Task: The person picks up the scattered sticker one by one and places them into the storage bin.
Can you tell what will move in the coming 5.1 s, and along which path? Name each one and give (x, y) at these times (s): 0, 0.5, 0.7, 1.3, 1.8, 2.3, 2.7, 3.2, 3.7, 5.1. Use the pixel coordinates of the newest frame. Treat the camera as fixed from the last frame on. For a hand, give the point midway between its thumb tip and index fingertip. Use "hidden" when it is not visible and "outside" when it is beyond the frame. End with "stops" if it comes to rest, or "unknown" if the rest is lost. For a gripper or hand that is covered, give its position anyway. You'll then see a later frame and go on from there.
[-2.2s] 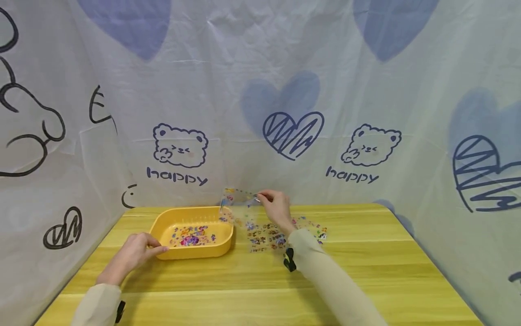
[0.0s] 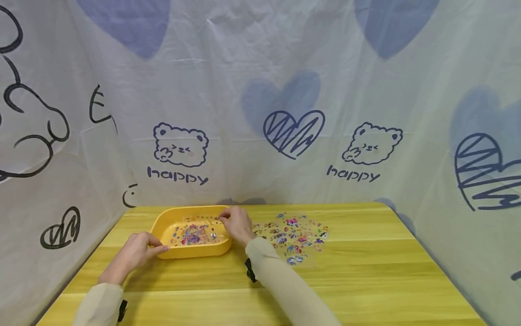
clear sticker sheet with black-and-white and blue figures: (309, 233) (309, 233) (309, 233) (309, 233) (309, 233) (309, 233) (309, 233) (309, 233) (311, 232) (325, 231)
right hand: (220, 214) (224, 214) (226, 216) (243, 219) (264, 222) (291, 223) (313, 223) (319, 230) (319, 227) (336, 220)

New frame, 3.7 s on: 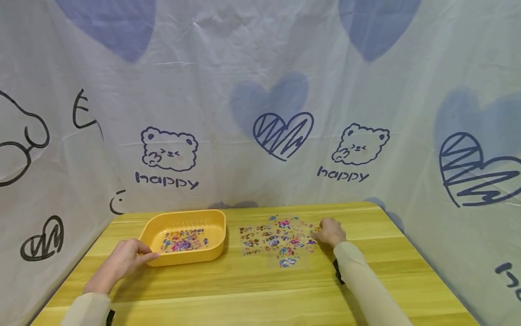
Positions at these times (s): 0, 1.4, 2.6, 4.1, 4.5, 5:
clear sticker sheet with black-and-white and blue figures: (303, 234) (317, 232) (325, 222) (283, 228) (272, 227) (255, 221)
right hand: (311, 228) (328, 220) (340, 210) (294, 209) (284, 205) (271, 201)

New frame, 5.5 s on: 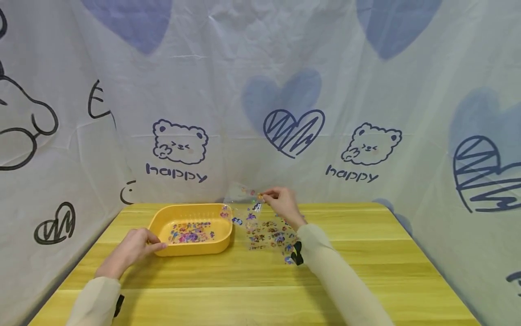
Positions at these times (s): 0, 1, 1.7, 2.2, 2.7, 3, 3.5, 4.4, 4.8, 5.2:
clear sticker sheet with black-and-white and blue figures: (243, 206) (222, 209) (206, 214) (204, 225) (202, 227) (196, 232) stops
right hand: (261, 194) (243, 197) (229, 198) (223, 208) (222, 209) (227, 209) (237, 217) (271, 223) (271, 220) (266, 224)

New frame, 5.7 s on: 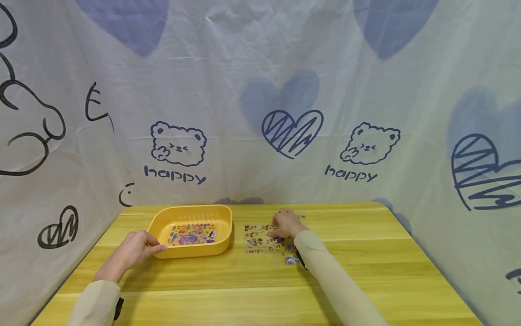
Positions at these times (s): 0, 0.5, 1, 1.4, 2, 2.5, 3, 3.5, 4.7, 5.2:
clear sticker sheet with rows of brown figures: (264, 238) (265, 240) (267, 239) (262, 239) (258, 233) (260, 218) (257, 202) (240, 196) (204, 213) (198, 225)
right hand: (268, 227) (266, 227) (269, 224) (268, 221) (270, 214) (273, 203) (273, 192) (258, 186) (226, 199) (219, 206)

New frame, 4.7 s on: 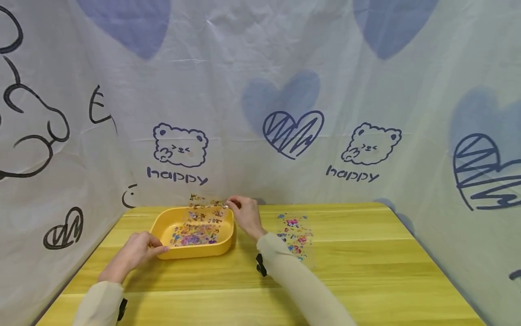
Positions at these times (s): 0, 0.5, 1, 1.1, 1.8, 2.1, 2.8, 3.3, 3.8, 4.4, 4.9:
clear sticker sheet with rows of brown figures: (206, 214) (200, 225) (200, 230) (201, 229) (199, 234) stops
right hand: (227, 200) (220, 206) (217, 211) (219, 210) (227, 217) (230, 220) (253, 228) (280, 232) (292, 238) stops

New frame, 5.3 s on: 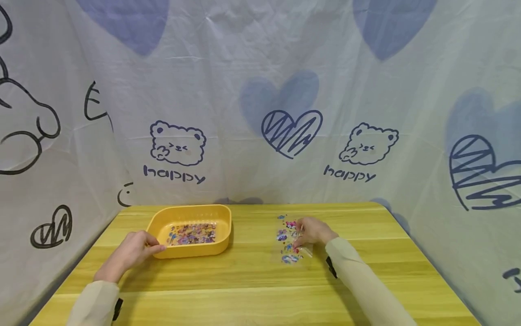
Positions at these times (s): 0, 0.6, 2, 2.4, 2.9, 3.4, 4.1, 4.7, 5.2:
clear sticker sheet with blue and pink figures: (291, 246) (290, 248) (285, 230) (278, 223) (264, 213) (237, 203) (218, 204) (196, 215) (190, 228)
right hand: (292, 235) (298, 233) (296, 217) (291, 212) (278, 204) (254, 197) (237, 199) (216, 205) (209, 212)

